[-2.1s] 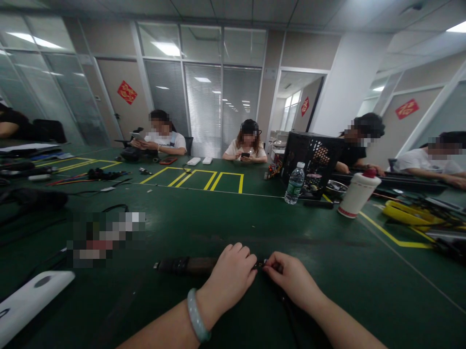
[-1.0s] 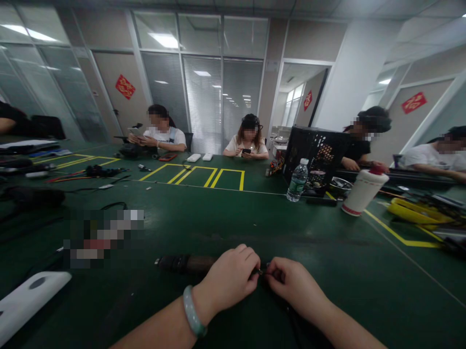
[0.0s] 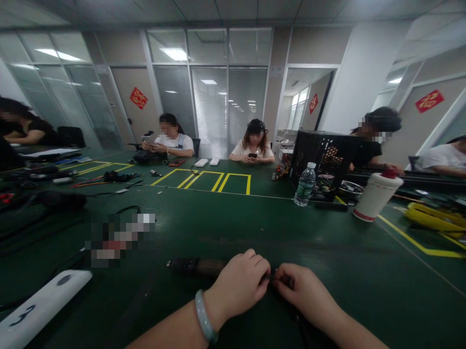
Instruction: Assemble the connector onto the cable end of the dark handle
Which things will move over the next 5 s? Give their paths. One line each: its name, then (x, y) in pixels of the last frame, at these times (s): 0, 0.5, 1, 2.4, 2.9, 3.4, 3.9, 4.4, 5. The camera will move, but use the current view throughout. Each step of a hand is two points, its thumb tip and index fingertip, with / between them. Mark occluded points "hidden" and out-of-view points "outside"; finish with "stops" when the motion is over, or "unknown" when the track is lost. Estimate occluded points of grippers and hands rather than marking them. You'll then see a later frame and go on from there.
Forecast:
left hand: (266, 281)/(268, 277) (266, 283)/(267, 279) (268, 282)/(267, 276) (268, 283)/(268, 280) (267, 282)/(268, 278) (266, 283)/(261, 271) (266, 280)/(265, 269) (267, 278)/(268, 278) (266, 278)/(268, 277)

